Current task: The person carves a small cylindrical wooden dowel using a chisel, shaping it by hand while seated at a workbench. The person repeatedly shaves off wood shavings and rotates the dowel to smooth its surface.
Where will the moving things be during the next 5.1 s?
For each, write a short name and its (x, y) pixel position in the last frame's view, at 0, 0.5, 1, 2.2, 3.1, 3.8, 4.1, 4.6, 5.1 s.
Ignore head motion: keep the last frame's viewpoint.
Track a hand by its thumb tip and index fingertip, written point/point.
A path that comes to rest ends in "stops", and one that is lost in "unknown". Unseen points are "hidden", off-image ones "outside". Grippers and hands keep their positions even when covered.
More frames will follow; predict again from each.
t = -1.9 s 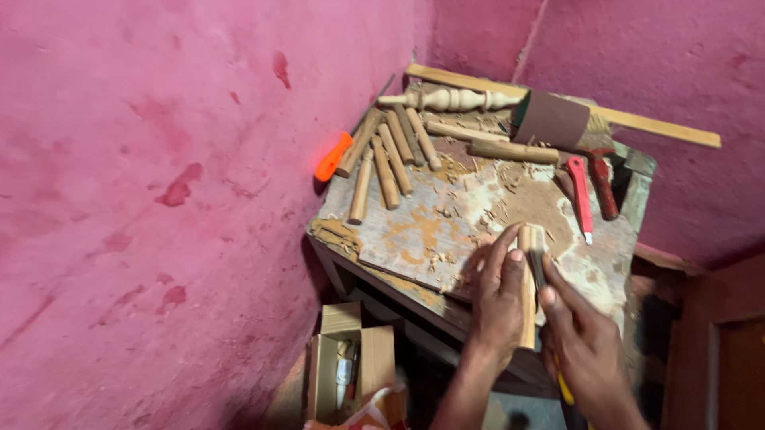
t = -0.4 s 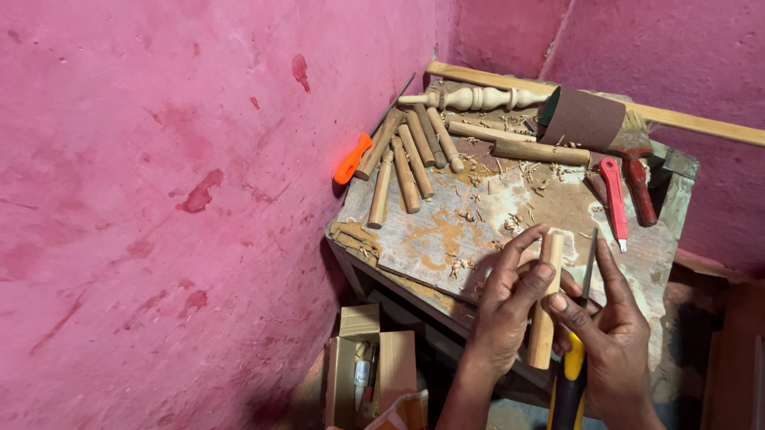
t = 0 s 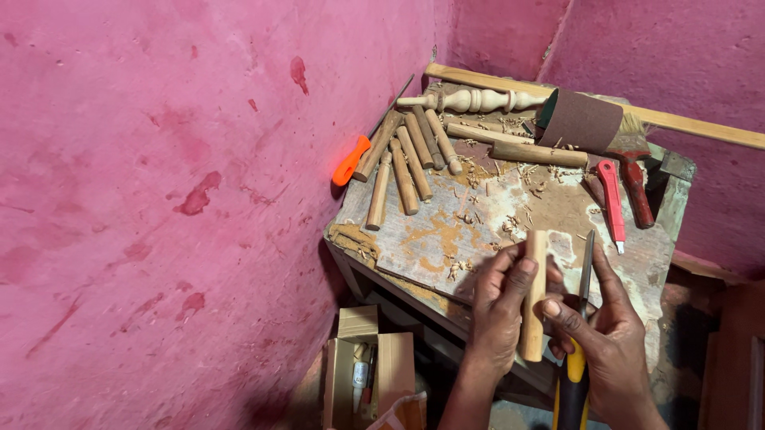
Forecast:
pale wooden dowel: (534, 296) (542, 260) (549, 253) (532, 262) (536, 266) (527, 259) (499, 262) (497, 266) (483, 271)
chisel with yellow and black handle: (577, 340) (588, 343) (589, 339) (595, 337) (606, 334) (594, 341) (576, 340) (538, 354) (527, 357)
left hand: (529, 256)/(543, 247) (533, 256)/(522, 232) (565, 277)/(551, 253) (503, 240)/(503, 227) (503, 246)/(505, 245) (503, 247)/(516, 248) (489, 242)/(500, 241) (491, 247)/(476, 203) (490, 259)/(477, 202)
right hand: (551, 310)/(591, 253) (582, 297)/(582, 266) (585, 287)/(593, 252) (580, 290)/(597, 250) (595, 288)/(621, 251) (573, 298)/(592, 260) (606, 277)/(562, 261) (522, 312)/(516, 263) (514, 317)/(505, 272)

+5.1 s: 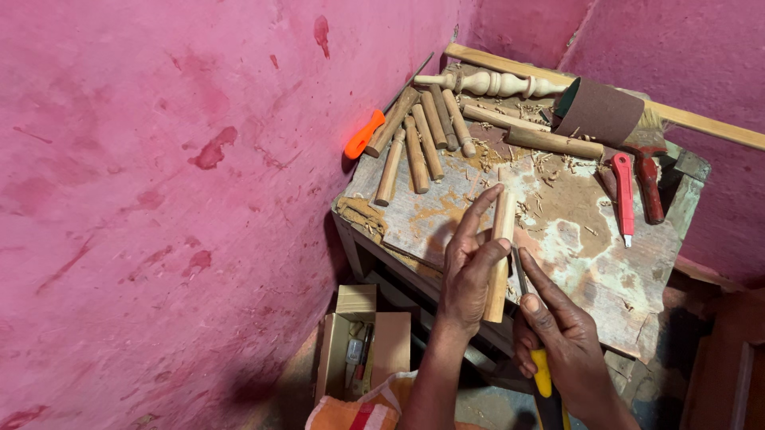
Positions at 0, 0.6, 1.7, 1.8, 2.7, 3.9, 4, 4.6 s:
pale wooden dowel: (500, 256) (499, 259) (550, 276) (536, 268) (563, 285) (530, 268) (528, 267) (564, 290)
chisel with yellow and black handle: (535, 344) (533, 348) (573, 338) (565, 341) (582, 336) (556, 347) (553, 346) (584, 334)
left hand: (509, 244)/(499, 187) (485, 220)/(494, 193) (541, 239)/(538, 206) (526, 236)/(525, 206) (557, 250)/(554, 220) (520, 233)/(525, 204) (515, 231)/(524, 202) (552, 254)/(555, 230)
right hand: (527, 303)/(520, 259) (517, 304)/(517, 264) (562, 281)/(559, 248) (555, 286)/(553, 251) (577, 273)/(575, 249) (547, 297)/(546, 261) (544, 294)/(546, 263) (581, 272)/(580, 242)

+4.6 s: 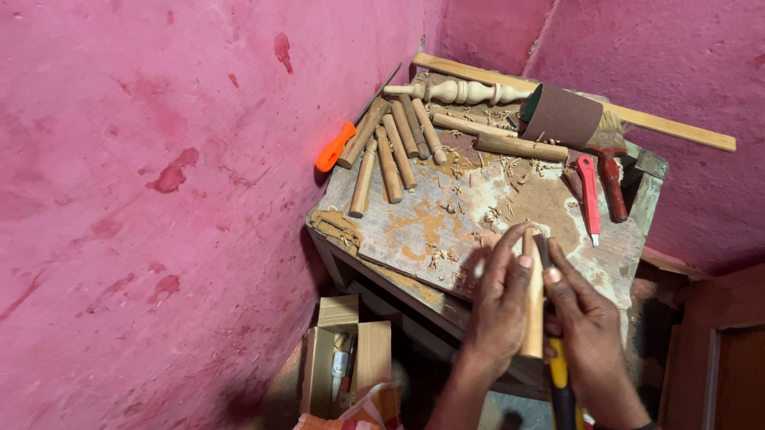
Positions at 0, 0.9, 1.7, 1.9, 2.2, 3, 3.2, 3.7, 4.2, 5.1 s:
pale wooden dowel: (533, 293) (532, 292) (507, 284) (516, 289) (480, 270) (523, 293) (526, 290) (527, 289) (501, 281) (516, 289)
chisel with yellow and black handle: (555, 336) (556, 334) (538, 336) (541, 335) (513, 348) (549, 335) (554, 334) (549, 333) (540, 330) (544, 342)
left hand: (518, 259)/(522, 234) (525, 255)/(525, 231) (498, 241)/(504, 209) (506, 248)/(510, 217) (463, 232)/(470, 205) (508, 256)/(515, 231) (517, 253)/(517, 228) (518, 248)/(518, 225) (490, 245)/(503, 225) (498, 248)/(502, 227)
right hand: (547, 275)/(545, 245) (548, 273)/(548, 250) (530, 288)/(527, 251) (532, 285)/(535, 249) (503, 301)/(498, 264) (537, 274)/(537, 249) (539, 277)/(539, 248) (543, 275)/(541, 244) (537, 276)/(533, 247) (528, 283)/(529, 256)

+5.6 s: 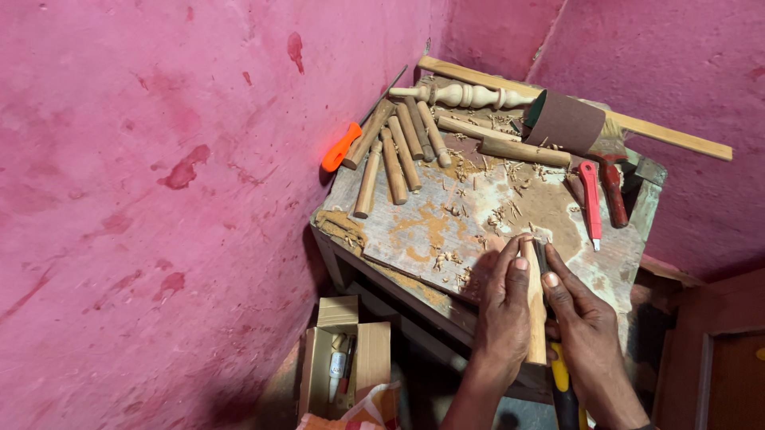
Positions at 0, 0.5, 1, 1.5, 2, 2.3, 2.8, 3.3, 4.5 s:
pale wooden dowel: (535, 301) (529, 296) (505, 284) (529, 300) (532, 308) (527, 298) (523, 308) (532, 306) (527, 322)
chisel with yellow and black handle: (555, 342) (551, 344) (533, 354) (553, 350) (555, 351) (553, 348) (544, 365) (555, 352) (599, 332)
left hand: (523, 259)/(526, 237) (512, 248)/(520, 228) (491, 240)/(497, 220) (514, 257)/(524, 243) (516, 251)/(524, 236) (507, 253)/(512, 237) (507, 256)/(516, 243) (520, 256)/(526, 238) (549, 278)/(558, 269)
right hand: (547, 275)/(545, 247) (542, 286)/(541, 252) (520, 291)/(518, 264) (544, 285)/(546, 262) (539, 284)/(539, 257) (535, 284)/(533, 260) (535, 284)/(532, 260) (543, 279)/(548, 257) (575, 287)/(639, 235)

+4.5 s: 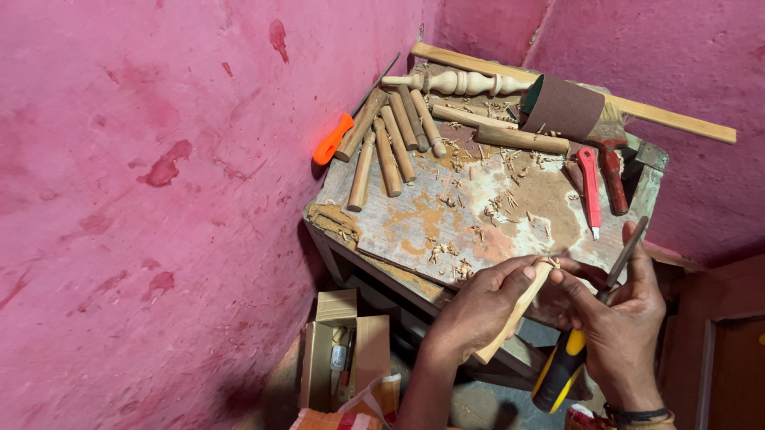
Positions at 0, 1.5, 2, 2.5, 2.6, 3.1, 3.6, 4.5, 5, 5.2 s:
pale wooden dowel: (515, 312) (502, 292) (506, 285) (529, 298) (553, 313) (510, 287) (557, 321) (554, 326) (507, 291) (510, 296)
chisel with yellow and black handle: (587, 319) (559, 325) (530, 334) (544, 334) (570, 324) (540, 333) (580, 319) (592, 326) (542, 335) (542, 337)
left hand: (535, 266)/(544, 257) (510, 245)/(525, 232) (498, 238)/(512, 221) (519, 249)/(519, 228) (548, 265)/(553, 248) (498, 237)/(506, 215) (554, 278)/(557, 258) (551, 267)/(558, 253) (500, 242)/(515, 227) (502, 243)/(515, 225)
right hand: (562, 275)/(624, 219) (577, 267)/(548, 250) (518, 282)/(524, 247) (536, 272)/(542, 241) (579, 254)/(585, 226) (521, 282)/(528, 244) (580, 260)/(584, 231) (587, 262)/(596, 226) (528, 287)/(530, 246) (525, 288)/(531, 248)

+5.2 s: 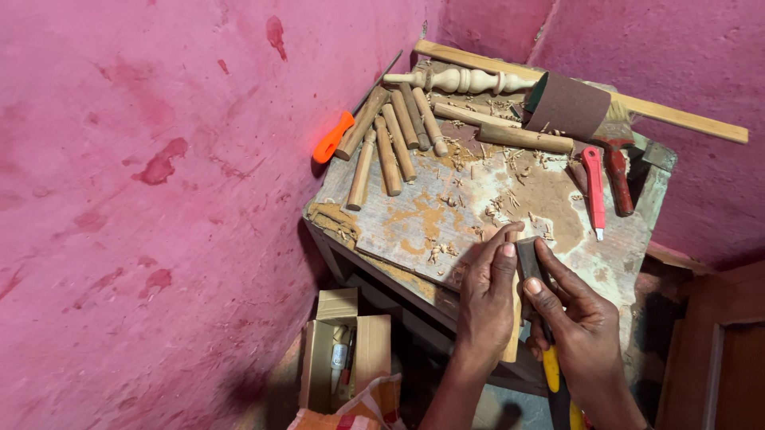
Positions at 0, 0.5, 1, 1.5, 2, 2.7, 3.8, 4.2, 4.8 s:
pale wooden dowel: (514, 299) (515, 299) (512, 310) (519, 310) (525, 308) (569, 345) (534, 311) (511, 296) (523, 303)
chisel with yellow and black handle: (546, 340) (570, 336) (544, 345) (543, 348) (547, 345) (667, 321) (629, 327) (551, 337) (554, 341)
left hand: (506, 244)/(519, 227) (506, 245)/(517, 238) (505, 246)/(518, 237) (512, 250)/(517, 240) (519, 249)/(524, 239) (575, 285)/(584, 273) (531, 259)/(551, 240) (509, 245)/(519, 223) (519, 252)/(528, 233)
right hand: (530, 291)/(536, 250) (565, 278)/(570, 238) (527, 293)/(530, 250) (526, 290)/(531, 256) (534, 288)/(539, 252) (696, 231)/(682, 224) (619, 258)/(632, 220) (527, 285)/(535, 243) (535, 285)/(544, 246)

